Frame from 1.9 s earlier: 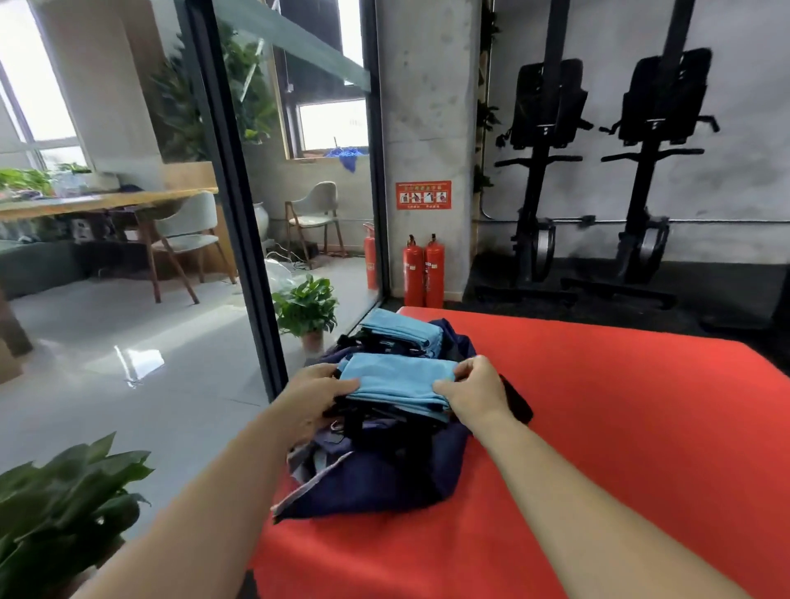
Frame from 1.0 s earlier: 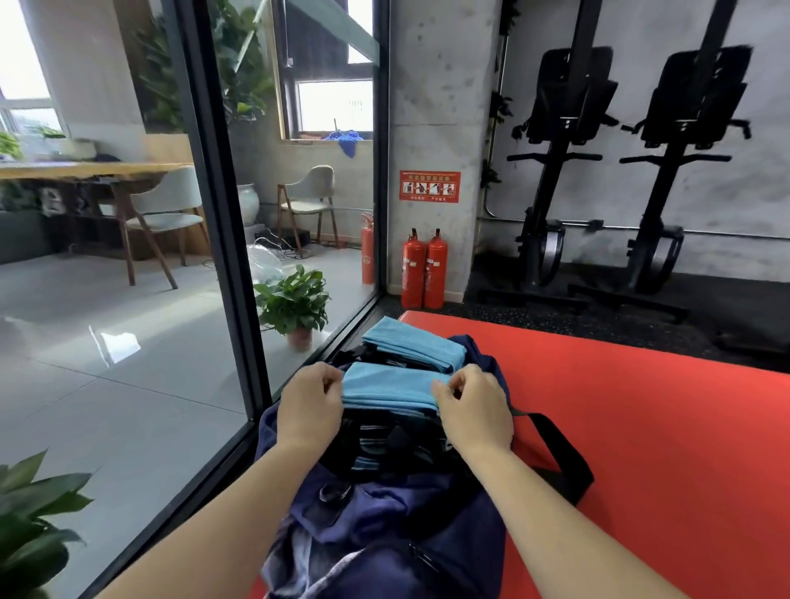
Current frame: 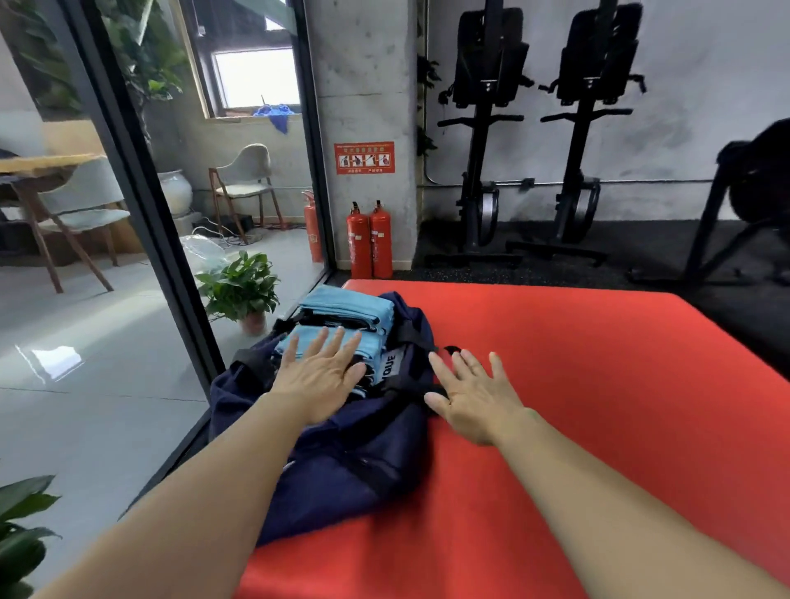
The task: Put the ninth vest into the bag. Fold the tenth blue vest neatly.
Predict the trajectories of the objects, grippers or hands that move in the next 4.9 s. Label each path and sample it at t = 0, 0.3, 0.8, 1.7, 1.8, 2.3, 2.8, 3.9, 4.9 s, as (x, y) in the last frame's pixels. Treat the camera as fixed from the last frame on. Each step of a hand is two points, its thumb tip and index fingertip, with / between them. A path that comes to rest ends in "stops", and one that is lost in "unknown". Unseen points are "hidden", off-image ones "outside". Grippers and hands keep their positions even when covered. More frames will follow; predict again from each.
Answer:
left hand: (362, 361)/(359, 327) (536, 429)/(527, 377) outside outside outside outside outside outside outside
right hand: (428, 388)/(433, 349) (616, 467)/(623, 411) outside outside outside outside outside outside outside

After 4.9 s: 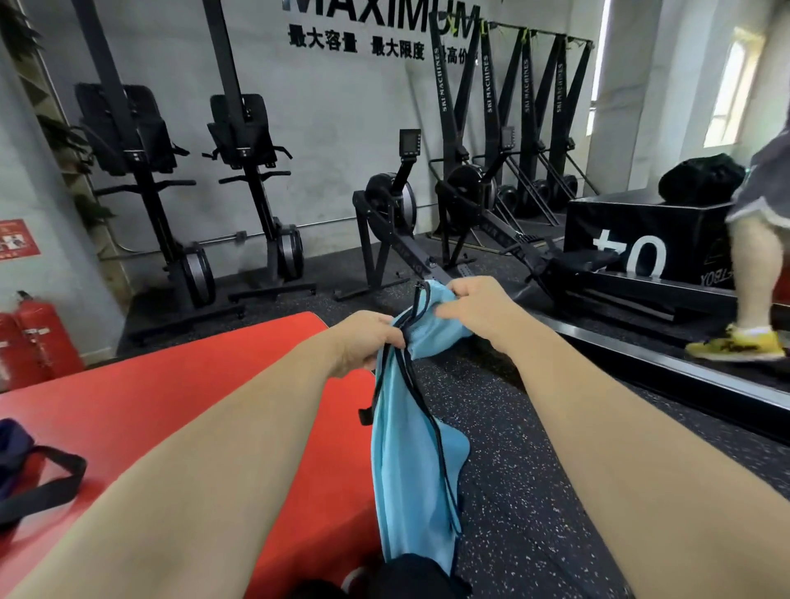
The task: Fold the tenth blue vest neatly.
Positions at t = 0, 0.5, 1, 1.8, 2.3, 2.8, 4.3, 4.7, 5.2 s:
light blue vest with black trim: (413, 432) (431, 441) (440, 449) (420, 427) (409, 431) (458, 453) (474, 380) (464, 386) (414, 331)
left hand: (396, 351)/(407, 345) (427, 329)/(436, 325) (367, 299)/(390, 281) (403, 354)/(385, 347) (363, 363)/(343, 358) (393, 332)/(397, 330) (406, 315)/(408, 317) (411, 319)/(416, 321) (343, 253)/(350, 251)
right hand: (435, 316)/(440, 311) (435, 319)/(435, 304) (458, 413)/(481, 414) (436, 350)/(442, 360) (473, 337)/(469, 331) (494, 315)/(500, 314) (527, 299)/(530, 305) (519, 314)/(517, 317) (442, 241)/(453, 260)

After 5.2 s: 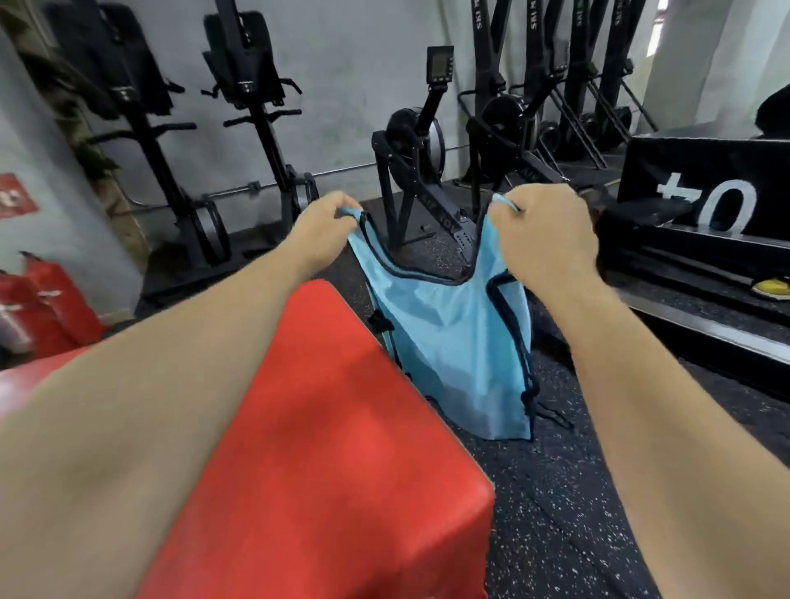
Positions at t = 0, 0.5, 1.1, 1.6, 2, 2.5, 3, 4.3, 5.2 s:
light blue vest with black trim: (454, 336) (324, 405) (280, 440) (255, 444) (227, 466) (194, 498) (214, 500) (262, 536) (270, 530)
left hand: (349, 217)/(360, 214) (189, 421)/(204, 416) (47, 504)/(61, 506) (123, 479)/(146, 451) (127, 561)/(155, 506) outside/(93, 550) outside (224, 523)/(182, 526) (157, 497)/(174, 466)
right hand: (504, 199)/(524, 232) (266, 441)/(281, 485) (122, 539)/(121, 564) (223, 515)/(248, 464) (120, 567)/(204, 501) (209, 536)/(217, 506) (376, 504)/(390, 501) (325, 477)/(344, 450) (361, 452)/(361, 433)

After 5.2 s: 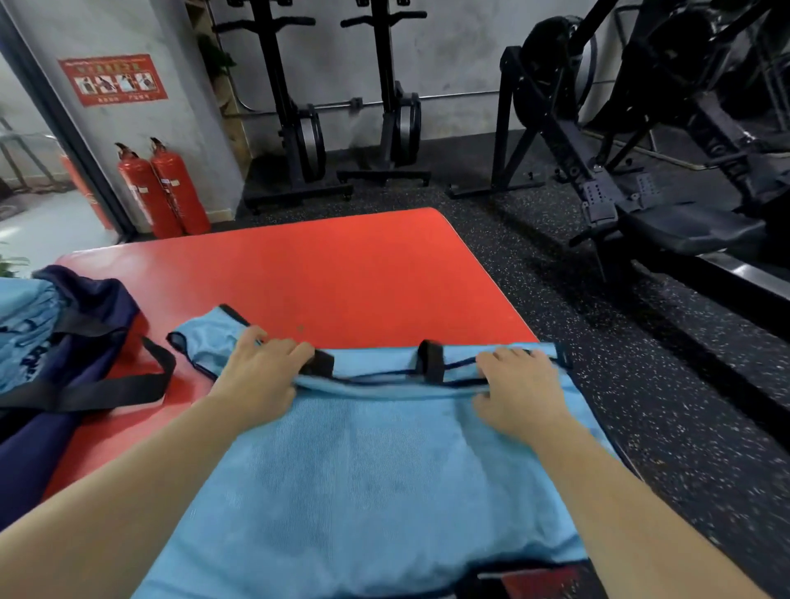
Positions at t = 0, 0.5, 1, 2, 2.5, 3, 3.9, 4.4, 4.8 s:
light blue vest with black trim: (383, 457) (381, 472) (383, 476) (393, 396) (387, 382) (385, 396) (364, 424) (357, 424) (348, 421)
left hand: (277, 392)/(295, 367) (316, 396)/(311, 366) (304, 397)/(313, 376) (345, 324)/(340, 320) (348, 323)/(320, 297) (371, 357)/(339, 324) (380, 519)/(337, 425) (381, 519)/(336, 425) (385, 523)/(338, 427)
right hand: (487, 405)/(491, 386) (511, 390)/(497, 354) (524, 392)/(513, 383) (457, 341)/(464, 329) (440, 299)/(463, 279) (432, 339)/(464, 307) (468, 452)/(505, 396) (465, 452)/(502, 394) (395, 436)/(434, 377)

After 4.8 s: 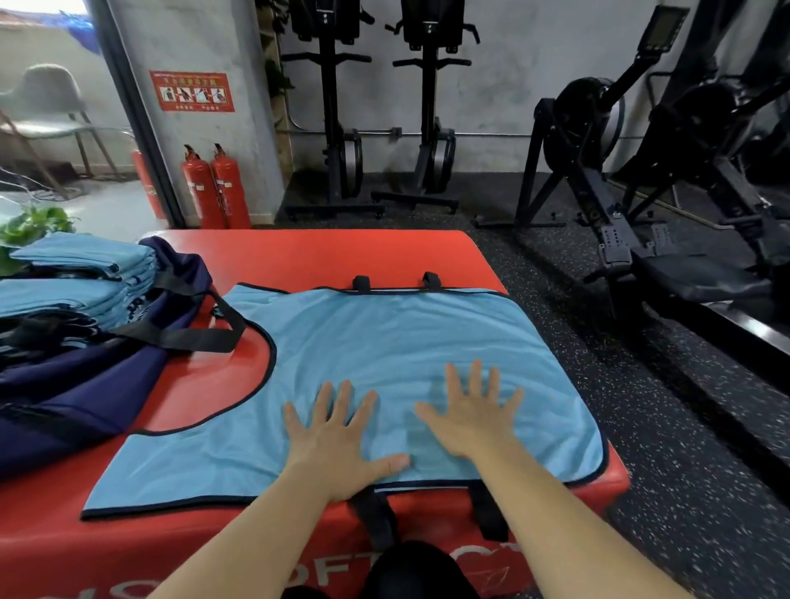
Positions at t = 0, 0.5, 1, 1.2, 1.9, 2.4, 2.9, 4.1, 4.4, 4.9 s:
light blue vest with black trim: (383, 383) (382, 380) (384, 370) (386, 367) (391, 379) (403, 415) (412, 424) (417, 412) (410, 401) (406, 395)
left hand: (408, 458)/(373, 388) (323, 297)/(326, 288) (308, 286)/(309, 287) (315, 292)/(314, 294) (322, 277)/(319, 287) (309, 357)/(295, 374) (300, 462)/(278, 472) (422, 426)/(390, 367) (428, 411)/(394, 357) (394, 371)/(389, 380)
right hand: (419, 400)/(454, 361) (460, 298)/(461, 292) (476, 292)/(479, 283) (481, 293)/(481, 292) (491, 283)/(493, 295) (554, 352)/(558, 377) (569, 437)/(558, 450) (483, 400)/(498, 364) (485, 388)/(496, 353) (476, 376)/(495, 392)

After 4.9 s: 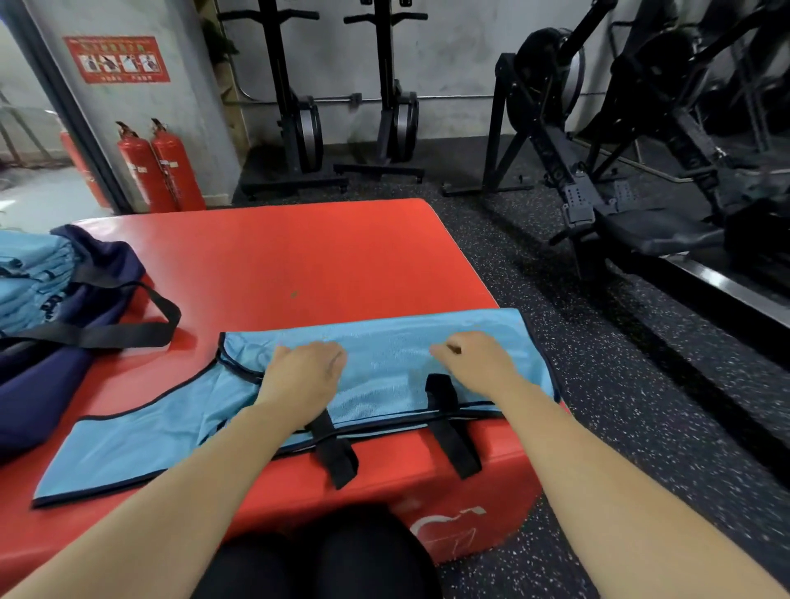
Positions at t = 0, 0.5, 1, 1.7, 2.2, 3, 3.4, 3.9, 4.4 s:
light blue vest with black trim: (358, 377) (350, 382) (349, 382) (367, 381) (350, 383) (326, 390) (332, 389) (330, 390) (323, 397)
left hand: (342, 352)/(340, 362) (334, 382)/(327, 421) (357, 435)/(356, 395) (262, 396)/(272, 350) (94, 399)/(113, 414) (97, 434)/(87, 441) (88, 404)/(74, 393) (112, 415)/(71, 396) (32, 453)/(62, 392)
right hand: (430, 350)/(451, 365) (448, 408)/(466, 425) (415, 415)/(458, 423) (313, 387)/(307, 370) (295, 386)/(293, 375) (204, 422)/(241, 396) (205, 406)/(233, 405) (179, 436)/(230, 395) (175, 445)/(230, 394)

